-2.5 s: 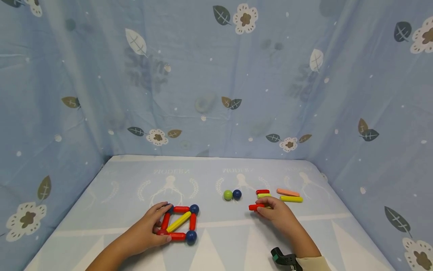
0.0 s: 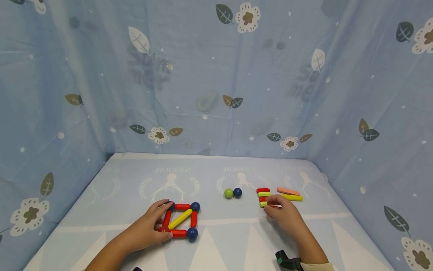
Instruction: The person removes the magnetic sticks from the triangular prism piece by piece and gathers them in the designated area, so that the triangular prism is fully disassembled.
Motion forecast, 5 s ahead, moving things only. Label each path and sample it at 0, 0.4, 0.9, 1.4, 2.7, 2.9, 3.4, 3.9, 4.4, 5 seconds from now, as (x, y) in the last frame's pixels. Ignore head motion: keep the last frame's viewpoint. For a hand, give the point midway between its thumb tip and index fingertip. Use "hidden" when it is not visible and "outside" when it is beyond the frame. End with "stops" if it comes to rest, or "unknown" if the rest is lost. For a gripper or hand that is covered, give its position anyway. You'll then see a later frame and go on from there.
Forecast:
dark blue magnetic ball: (193, 234) (193, 234) (193, 235) (196, 237) (203, 229) (203, 228) (217, 217) (231, 207) (232, 202) (232, 202)
right hand: (263, 205) (225, 217) (192, 232) (189, 241) (193, 236) (193, 235) (206, 221) (225, 207) (227, 203) (229, 202)

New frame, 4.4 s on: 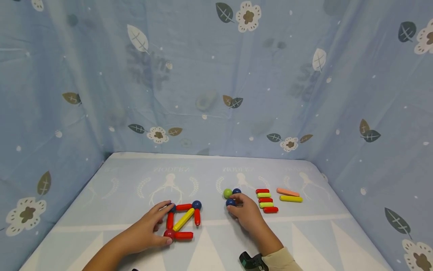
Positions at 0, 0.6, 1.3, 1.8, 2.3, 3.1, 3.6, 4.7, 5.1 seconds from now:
short red magnetic stick: (183, 236) (183, 236) (183, 236) (184, 236) (183, 233) (185, 235) (193, 233) (234, 225) (248, 222)
right hand: (226, 204) (228, 203) (193, 235) (184, 241) (180, 235) (183, 237) (190, 233) (233, 225) (247, 221)

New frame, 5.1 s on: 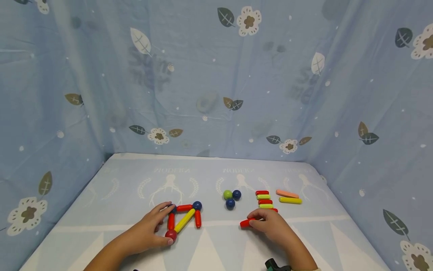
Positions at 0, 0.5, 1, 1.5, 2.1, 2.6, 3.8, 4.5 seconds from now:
short red magnetic stick: (248, 223) (264, 219) (273, 221) (273, 218) (269, 217) (265, 218) (270, 217) (270, 217)
short red magnetic stick: (198, 219) (198, 219) (198, 219) (198, 219) (198, 219) (198, 219) (198, 217) (205, 213)
right hand: (247, 222) (263, 217) (272, 219) (275, 217) (272, 216) (263, 212) (194, 221) (202, 215)

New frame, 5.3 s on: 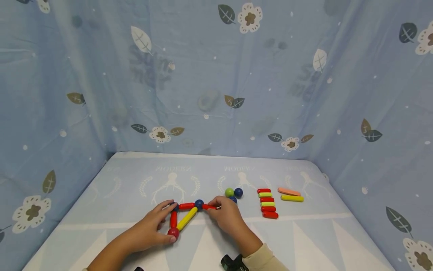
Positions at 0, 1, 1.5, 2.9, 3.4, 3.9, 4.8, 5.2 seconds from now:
short red magnetic stick: (210, 208) (231, 192) (262, 177) (262, 187) stops
right hand: (205, 210) (228, 192) (262, 176) (265, 186) (267, 183) (251, 183) (203, 204) (192, 213)

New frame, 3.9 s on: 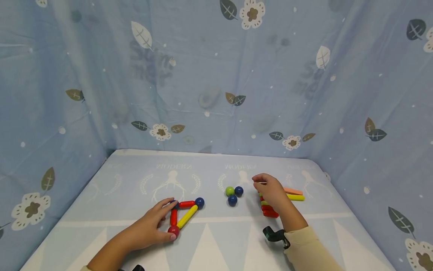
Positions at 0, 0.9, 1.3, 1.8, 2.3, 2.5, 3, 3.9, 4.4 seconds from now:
long yellow magnetic stick: (187, 217) (187, 217) (187, 217) (187, 217) (190, 221) (190, 221) (191, 222) (197, 224) (209, 221)
right hand: (251, 182) (204, 202) (192, 211) (186, 219) (188, 221) (189, 222) (190, 223) (195, 224) (206, 221)

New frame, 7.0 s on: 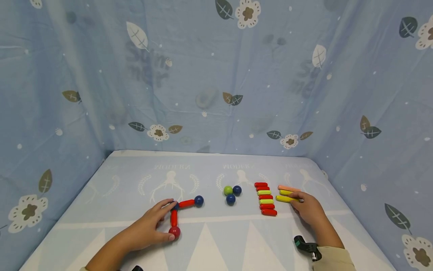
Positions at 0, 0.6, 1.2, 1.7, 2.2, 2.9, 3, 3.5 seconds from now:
right hand: (289, 199) (296, 198) (283, 190) (232, 197) (202, 199) (196, 209) (196, 211) (191, 211)

